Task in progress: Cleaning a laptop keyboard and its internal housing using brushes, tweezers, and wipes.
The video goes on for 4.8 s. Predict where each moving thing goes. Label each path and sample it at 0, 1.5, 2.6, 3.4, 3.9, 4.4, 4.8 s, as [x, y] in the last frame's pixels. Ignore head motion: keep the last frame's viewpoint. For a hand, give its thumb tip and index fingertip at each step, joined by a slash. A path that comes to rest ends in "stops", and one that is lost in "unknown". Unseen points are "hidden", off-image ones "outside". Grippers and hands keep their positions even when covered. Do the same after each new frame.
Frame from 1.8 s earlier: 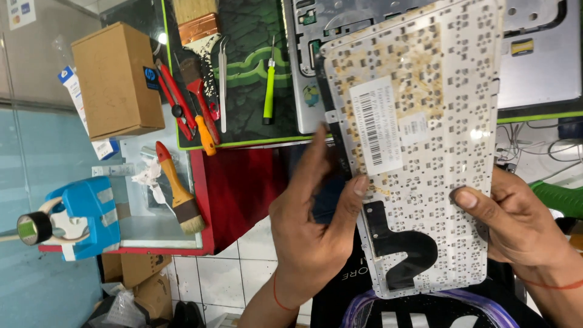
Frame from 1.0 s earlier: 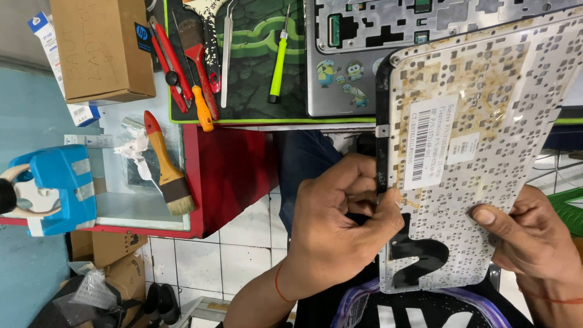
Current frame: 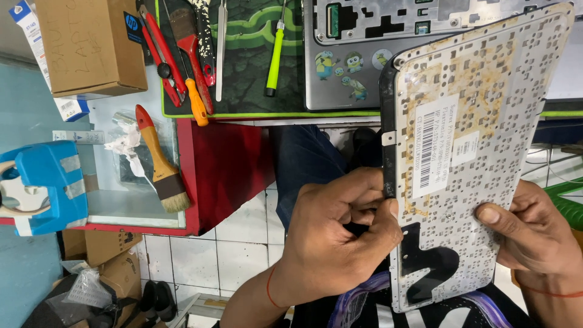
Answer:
laptop keyboard with silver backplate: [460, 166] [477, 176] [474, 189] [470, 192] [465, 160] [493, 120] [482, 134]
curved metal tweezers: [220, 50] [220, 50] [220, 50] [220, 50] [220, 50] [218, 9] [274, 20]
clear plastic film with barcode label: [452, 149] [464, 171] [458, 186] [455, 188] [446, 129] [473, 82] [466, 94]
left hand: [392, 204]/[375, 226] [383, 164]/[392, 132] [372, 178]/[373, 148] [365, 183]/[373, 164] [354, 111]/[356, 70] [220, 26]/[216, 30] [277, 50]/[272, 36]
right hand: [483, 210]/[487, 221] [508, 205]/[550, 214] [507, 216]/[555, 222] [503, 217]/[550, 224] [509, 170]/[497, 144] [518, 113]/[513, 118] [507, 123]/[521, 159]

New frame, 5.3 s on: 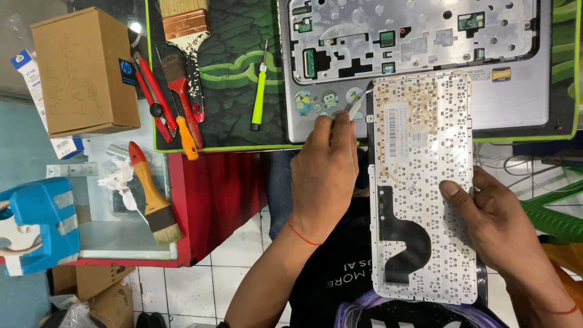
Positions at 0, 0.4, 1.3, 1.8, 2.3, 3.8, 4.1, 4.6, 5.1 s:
laptop keyboard with silver backplate: [424, 187] [422, 186] [423, 185] [423, 186] [424, 186] [420, 182] [422, 181] [414, 182] [413, 175]
curved metal tweezers: [353, 111] [354, 108] [358, 118] [349, 114] [350, 114] [335, 116] [344, 119] [344, 119] [333, 116]
clear plastic film with barcode label: [415, 146] [414, 144] [415, 144] [415, 144] [416, 144] [412, 145] [414, 145] [404, 154] [404, 147]
left hand: [352, 127]/[343, 114] [350, 127]/[342, 114] [357, 132]/[347, 119] [350, 130]/[341, 119] [350, 133]/[341, 119] [340, 133]/[332, 120] [349, 137]/[340, 119] [348, 136]/[340, 120] [350, 134]/[338, 113]
right hand: [444, 182]/[491, 227] [442, 184]/[492, 222] [442, 181]/[486, 230] [441, 182]/[483, 232] [441, 183]/[486, 230] [443, 184]/[490, 221] [442, 184]/[467, 177] [383, 116]/[381, 94] [376, 106]/[381, 86]

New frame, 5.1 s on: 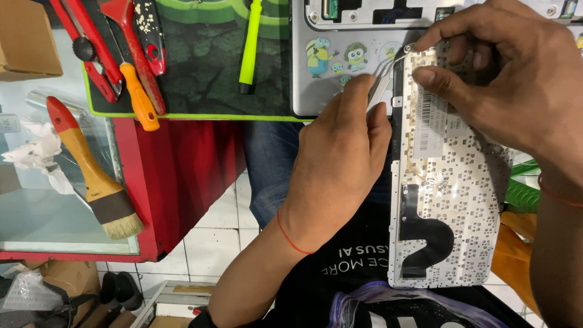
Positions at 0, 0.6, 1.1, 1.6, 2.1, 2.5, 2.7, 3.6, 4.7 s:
curved metal tweezers: [378, 89] [384, 97] [387, 98] [386, 98] [386, 92] [385, 91] [386, 91] [391, 98] [381, 99]
left hand: [382, 112]/[371, 80] [386, 120]/[383, 82] [392, 122]/[385, 84] [389, 122]/[385, 85] [392, 126]/[387, 89] [391, 125]/[385, 89] [393, 124]/[386, 88] [399, 123]/[390, 85] [388, 109]/[387, 73]
right hand: [415, 71]/[426, 43] [412, 66]/[418, 40] [413, 66]/[416, 38] [415, 66]/[417, 39] [416, 66]/[418, 39] [417, 67]/[418, 39] [417, 66]/[418, 39] [418, 66]/[419, 37] [412, 70]/[450, 33]

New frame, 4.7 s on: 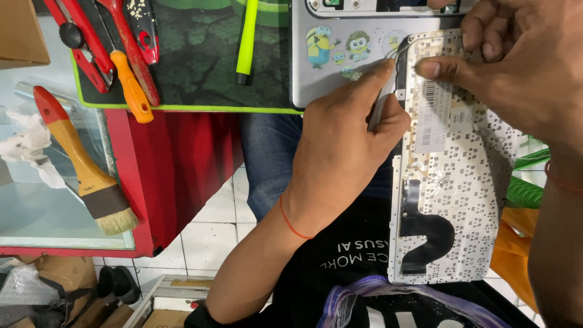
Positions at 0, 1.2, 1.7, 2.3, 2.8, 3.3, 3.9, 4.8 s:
laptop keyboard with silver backplate: [453, 159] [454, 164] [459, 171] [467, 178] [467, 170] [475, 178] [484, 157] [497, 149]
curved metal tweezers: [383, 91] [392, 102] [411, 74] [401, 19] [400, 13] [407, 6] outside outside
clear plastic film with barcode label: [446, 123] [445, 124] [449, 124] [453, 125] [466, 124] [481, 152] [487, 132] [491, 185]
left hand: [390, 102]/[391, 64] [398, 113]/[401, 69] [383, 123]/[407, 81] [424, 43]/[384, 36] [426, 48]/[379, 32] [435, 51]/[379, 31] [497, 57]/outside [478, 36]/outside
right hand: [415, 62]/[455, 23] [414, 70]/[422, 31] [425, 74]/[420, 37] [456, 48]/[439, 52] [503, 109]/[480, 120] [465, 203]/[471, 189] [449, 192]/[469, 164] [535, 225]/[507, 202]

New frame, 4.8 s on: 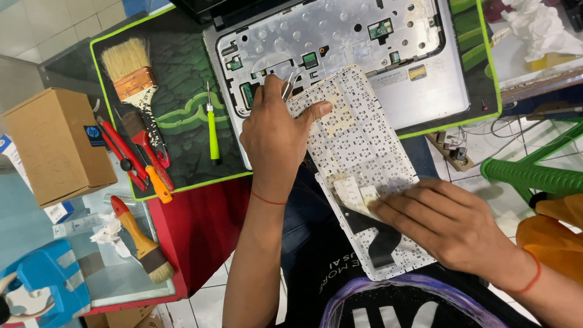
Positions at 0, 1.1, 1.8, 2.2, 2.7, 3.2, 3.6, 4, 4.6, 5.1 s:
laptop keyboard with silver backplate: [366, 169] [340, 146] [339, 91] [331, 93] [337, 96] [349, 89] [350, 91] [341, 88] [341, 90] [346, 92]
curved metal tweezers: [288, 88] [267, 55] [201, 50] [204, 46] [166, 52] [167, 88] stops
clear plastic film with barcode label: [363, 193] [346, 203] [350, 135] [343, 145] [337, 130] stops
white tissue wipe: [539, 29] [539, 29] [539, 29] [539, 29] [539, 29] [579, 47] [422, 10] [310, 99] [302, 108] [240, 65]
left hand: [333, 106]/[285, 90] [317, 73]/[270, 64] [266, 46]/[226, 64] [222, 68]/[203, 55] [168, 62]/[164, 61] [552, 32]/[566, 24] [382, 49]/[408, 11] [318, 137]/[314, 106] [303, 129]/[304, 107] [258, 100]/[257, 91]
right hand: [399, 214]/[376, 202] [383, 231]/[355, 211] [396, 160]/[391, 161] [331, 136]/[315, 109] [331, 137]/[320, 112] [332, 168]/[318, 123] [335, 162]/[329, 124] [333, 159]/[321, 119] stops

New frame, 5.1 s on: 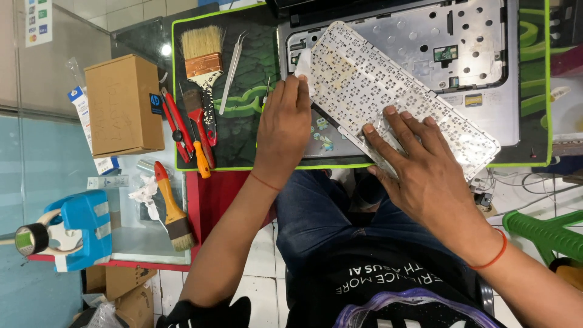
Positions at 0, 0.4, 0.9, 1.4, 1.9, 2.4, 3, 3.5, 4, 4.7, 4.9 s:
laptop keyboard with silver backplate: [397, 108] [392, 110] [396, 108] [391, 112] [385, 119] [394, 119] [400, 114] [398, 109] [406, 119] [403, 119] [401, 118]
clear plastic film with barcode label: [384, 141] [382, 142] [385, 143] [385, 141] [391, 140] [391, 142] [400, 139] [402, 139] [402, 136] [433, 154] [422, 140]
white tissue wipe: [303, 66] [347, 54] [320, 39] [254, 72] [169, 167] stops
paintbrush with red-tipped yellow handle: [172, 210] [172, 210] [172, 210] [172, 210] [167, 204] [98, 241] [368, 138] [382, 140] [332, 80] [431, 123] [425, 72]
left hand: [311, 100]/[312, 91] [345, 93]/[349, 82] [322, 72]/[320, 70] [229, 108]/[232, 72] [168, 201]/[141, 203] [130, 225]/[121, 235] [353, 130]/[359, 107] [362, 117]/[375, 100] [330, 81]/[339, 58] [428, 125]/[430, 110] [448, 85]/[440, 103]
right hand: [369, 170]/[365, 129] [370, 170]/[366, 130] [369, 169]/[364, 130] [373, 171]/[364, 133] [394, 171]/[374, 137] [396, 174]/[372, 138] [395, 176]/[376, 140] [395, 173]/[383, 143] [401, 181]/[385, 134] [442, 181]/[431, 143] [438, 181]/[431, 153]

